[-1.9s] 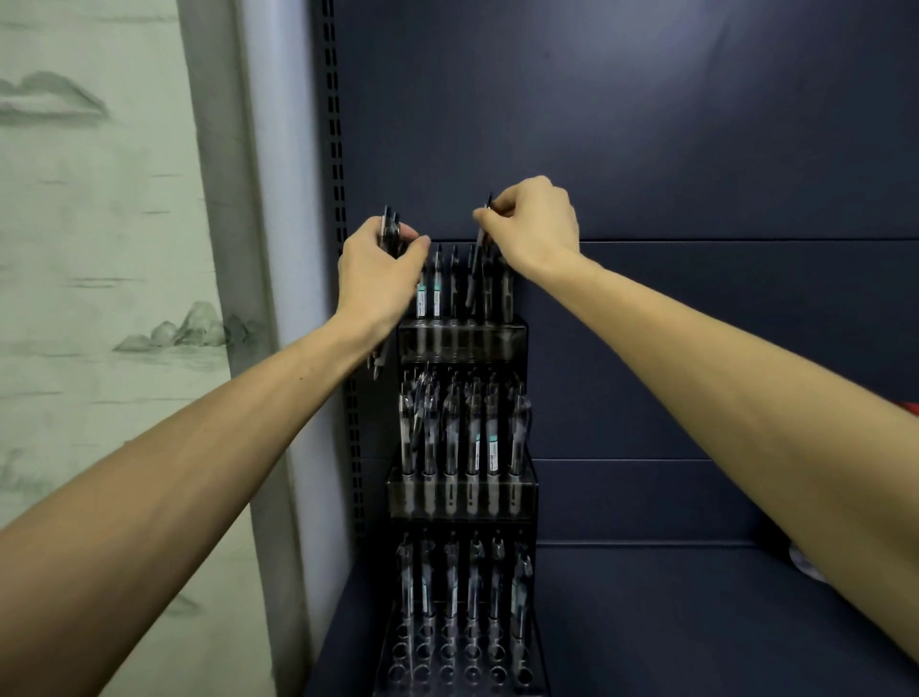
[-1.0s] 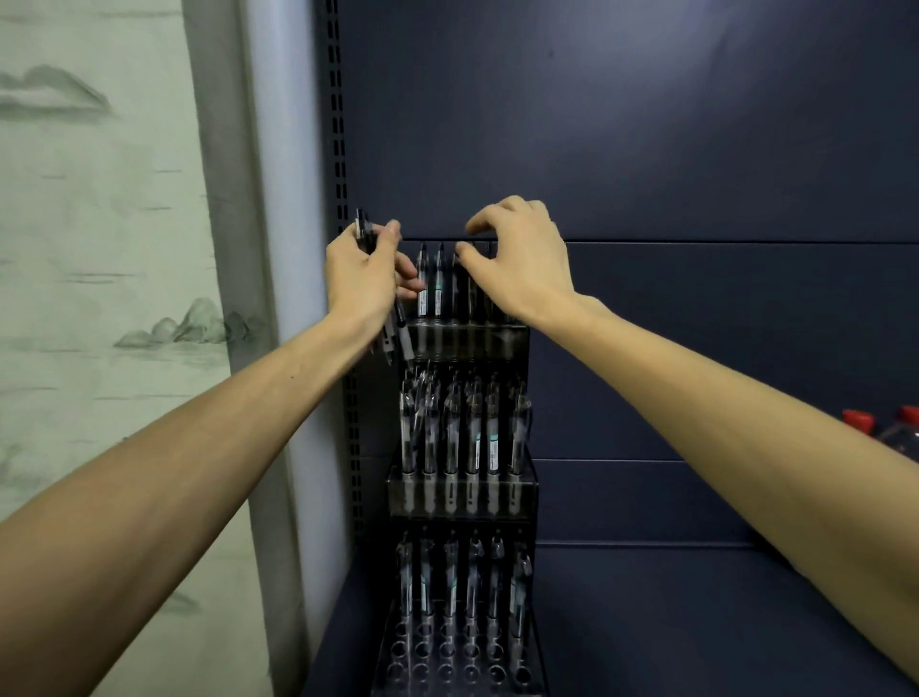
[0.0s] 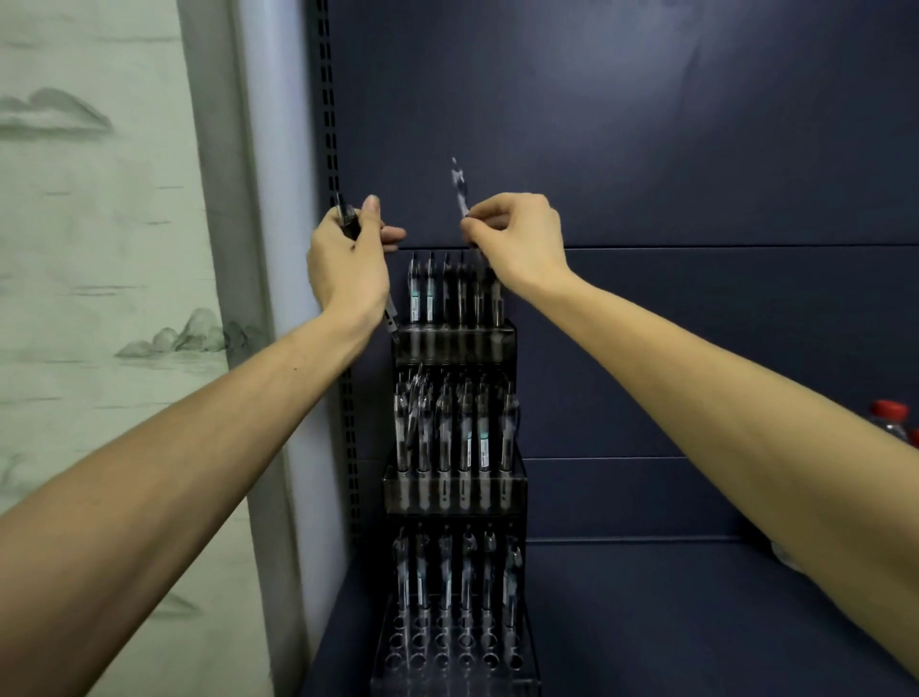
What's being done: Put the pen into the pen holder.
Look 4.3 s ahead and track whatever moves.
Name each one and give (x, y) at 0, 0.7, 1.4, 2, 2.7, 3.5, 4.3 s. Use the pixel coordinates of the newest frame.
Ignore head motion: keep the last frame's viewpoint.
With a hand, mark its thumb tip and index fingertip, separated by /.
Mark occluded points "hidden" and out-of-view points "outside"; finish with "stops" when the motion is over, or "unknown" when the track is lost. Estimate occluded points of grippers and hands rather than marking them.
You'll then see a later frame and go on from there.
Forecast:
black gel pen: (467, 216) (471, 246) (484, 287) (481, 298) hidden hidden hidden
black gel pen: hidden hidden hidden hidden (393, 287) (467, 214) (470, 243)
small bunch of black pens: (365, 259) (379, 279) (378, 283) (380, 287) (377, 277) (367, 281) (369, 271)
left hand: (368, 198)/(384, 228) (386, 219)/(397, 250) (386, 223)/(397, 254) (390, 223)/(398, 254) (394, 215)/(414, 234) (390, 214)/(383, 254) (374, 252)/(383, 256)
right hand: (468, 221)/(464, 220) (469, 245)/(473, 251) (476, 283)/(507, 271) (470, 252)/(479, 254) (435, 256)/(436, 257) (465, 223)/(473, 221) (471, 224)/(478, 197)

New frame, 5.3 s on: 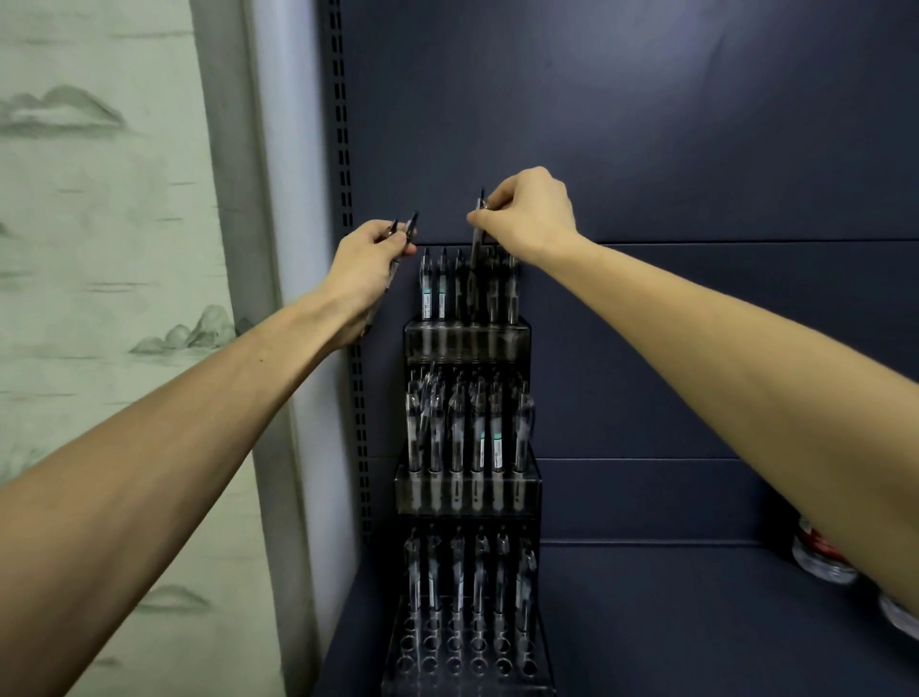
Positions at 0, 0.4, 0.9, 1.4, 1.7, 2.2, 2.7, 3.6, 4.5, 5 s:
black gel pen: (477, 247) (461, 261) (455, 293) hidden hidden hidden hidden hidden hidden hidden
black gel pen: (393, 270) (402, 289) (397, 293) (405, 297) (435, 239) (440, 245) (424, 286) (425, 296) stops
black gel pen: hidden hidden hidden hidden (359, 265) (347, 266) (352, 284) (399, 297) (441, 259) (435, 254)
small bunch of black pens: (379, 270) (367, 273) (353, 276) (359, 272) hidden hidden hidden hidden hidden hidden
left hand: (399, 234)/(413, 233) (408, 251)/(407, 245) (405, 258)/(395, 252) (421, 259)/(409, 249) (361, 247)/(366, 237) (345, 253)/(347, 245) (358, 239)/(358, 240) (395, 261)/(394, 248) (343, 295)/(356, 284) (338, 285)/(352, 273)
right hand: (480, 212)/(489, 225) (454, 231)/(469, 234) (438, 271)/(465, 259) (419, 239)/(422, 250) (451, 187)/(452, 209) (444, 199)/(450, 221) (414, 242)/(428, 252) (401, 243)/(406, 262) (451, 203)/(456, 228) (443, 201)/(449, 230)

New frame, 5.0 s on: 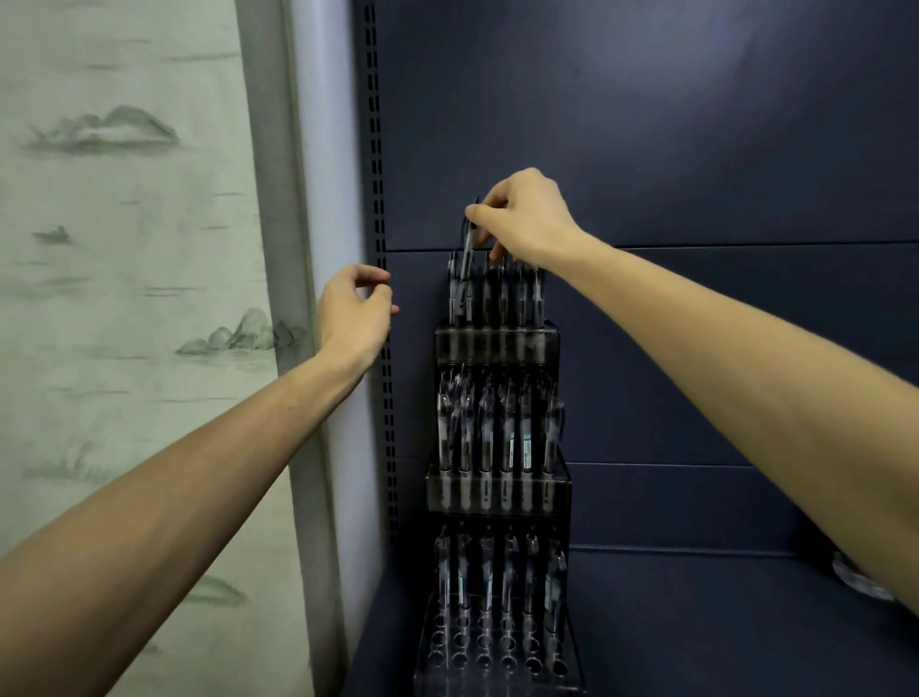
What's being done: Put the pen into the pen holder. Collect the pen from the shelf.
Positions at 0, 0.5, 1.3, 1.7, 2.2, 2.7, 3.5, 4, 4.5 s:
black gel pen: (467, 259) (469, 254) (480, 255) (472, 271) (468, 296) (468, 301) hidden hidden hidden
left hand: (372, 290)/(385, 278) (368, 292)/(381, 278) (367, 290)/(382, 280) (382, 294)/(396, 281) (371, 302)/(384, 291) (394, 287)/(405, 281) outside outside outside
right hand: (474, 208)/(480, 236) (481, 205)/(483, 233) (489, 209)/(493, 236) (475, 224)/(484, 252) (469, 261)/(484, 276) (515, 236)/(507, 244) outside outside unknown

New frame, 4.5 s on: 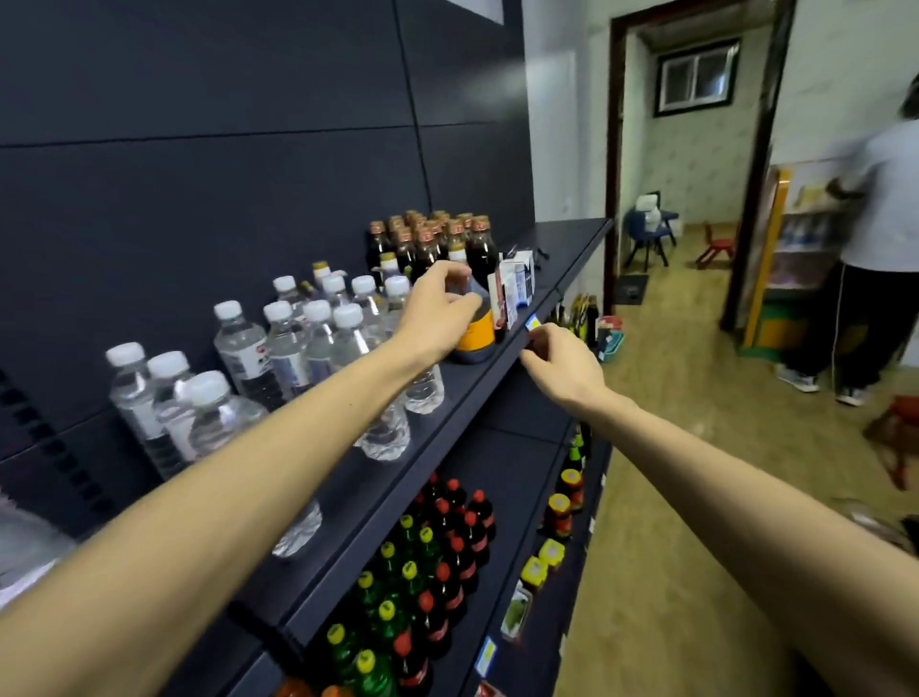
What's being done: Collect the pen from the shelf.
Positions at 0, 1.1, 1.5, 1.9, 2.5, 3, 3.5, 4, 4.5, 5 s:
pile of black pens: hidden (529, 245) (529, 245) (529, 245) (534, 237) (535, 239) (531, 239) (531, 238) (541, 230) (548, 224)
left hand: (468, 298)/(470, 275) (581, 234)/(568, 230) (548, 230)/(537, 231) (519, 259)/(498, 258) (525, 263)/(512, 264) (522, 268)/(505, 267) (516, 270)/(497, 270) (509, 275)/(495, 275) (508, 261)/(509, 264) (512, 254)/(512, 271)
right hand: (523, 351)/(528, 342) (587, 267)/(587, 263) (571, 249)/(565, 241) (553, 252)/(532, 246) (536, 253)/(526, 253) (534, 256)/(517, 245) (533, 257)/(514, 252) (530, 254)/(519, 251) (531, 247)/(525, 247) (532, 253)/(535, 254)

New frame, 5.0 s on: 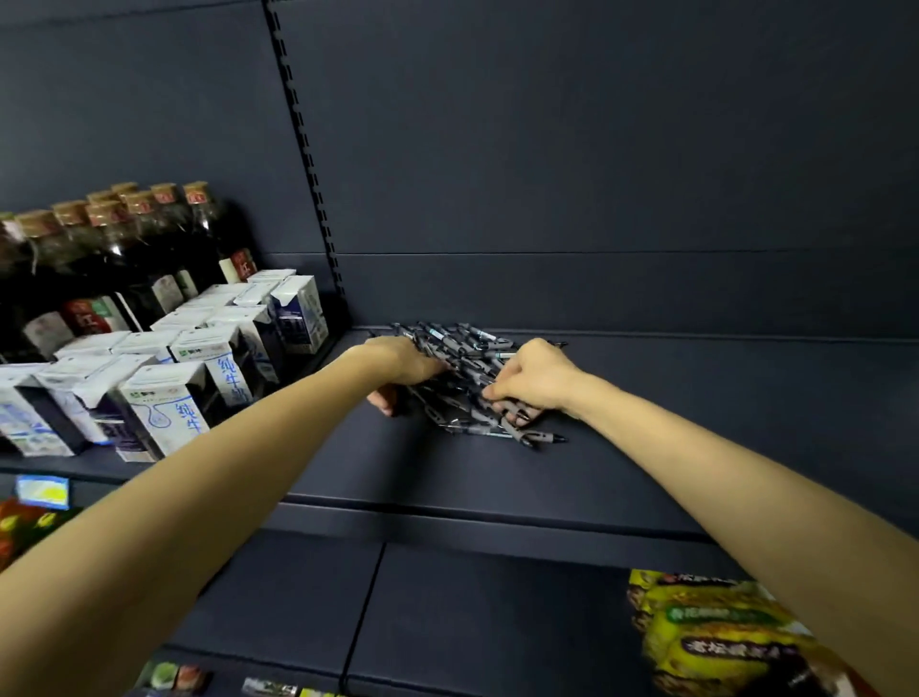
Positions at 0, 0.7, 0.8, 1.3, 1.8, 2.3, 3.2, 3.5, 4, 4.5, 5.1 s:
handful of black and clear pens: (428, 388) (436, 399) (437, 392) (435, 383) (438, 374) (440, 371) (410, 344) (420, 348) (456, 324) (427, 296) (65, 253)
pair of black and grey pens: (505, 400) (522, 351) (525, 335) (491, 322) (493, 324) (507, 327) (514, 321) (518, 319) (541, 307) (522, 311) (270, 289)
pile of black pens: (462, 362) (509, 348) stops
left hand: (447, 361)/(405, 390) (465, 364)/(410, 388) (463, 353)/(411, 378) (453, 355)/(413, 360) (456, 344)/(429, 351) (462, 350)/(436, 350) (426, 330)/(396, 334) (441, 331)/(438, 339) (486, 306)/(465, 306) (455, 280)/(431, 294) (81, 213)/(70, 222)
right hand: (486, 395)/(499, 403) (530, 361)/(543, 367) (532, 346)/(542, 349) (504, 326)/(503, 323) (502, 329)/(503, 332) (516, 335)/(516, 334) (524, 331)/(526, 326) (528, 328)/(529, 325) (541, 318)/(544, 322) (514, 321)/(515, 328) (248, 299)/(245, 311)

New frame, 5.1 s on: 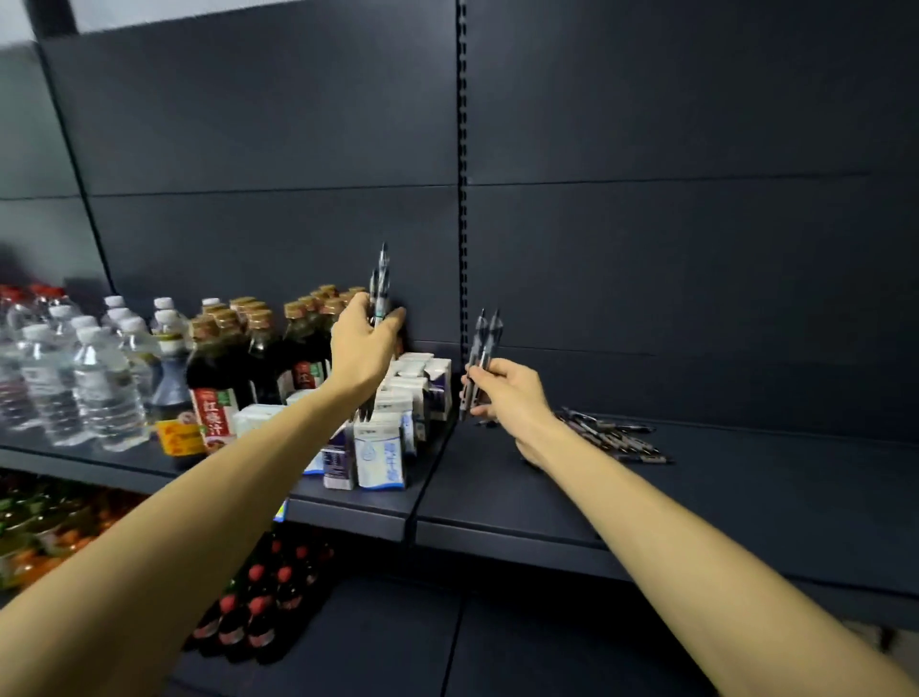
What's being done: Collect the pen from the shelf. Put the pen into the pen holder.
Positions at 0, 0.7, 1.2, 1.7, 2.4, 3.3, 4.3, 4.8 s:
handful of black and clear pens: (375, 331) (78, 275) outside outside outside outside outside outside
pair of black and grey pens: (480, 362) (176, 280) (58, 229) outside outside outside outside outside
left hand: (390, 308)/(384, 313) (110, 244)/(88, 265) (9, 212)/outside outside outside outside outside outside
right hand: (466, 368)/(459, 376) (164, 288)/(170, 298) (49, 238)/(63, 252) outside outside outside outside outside

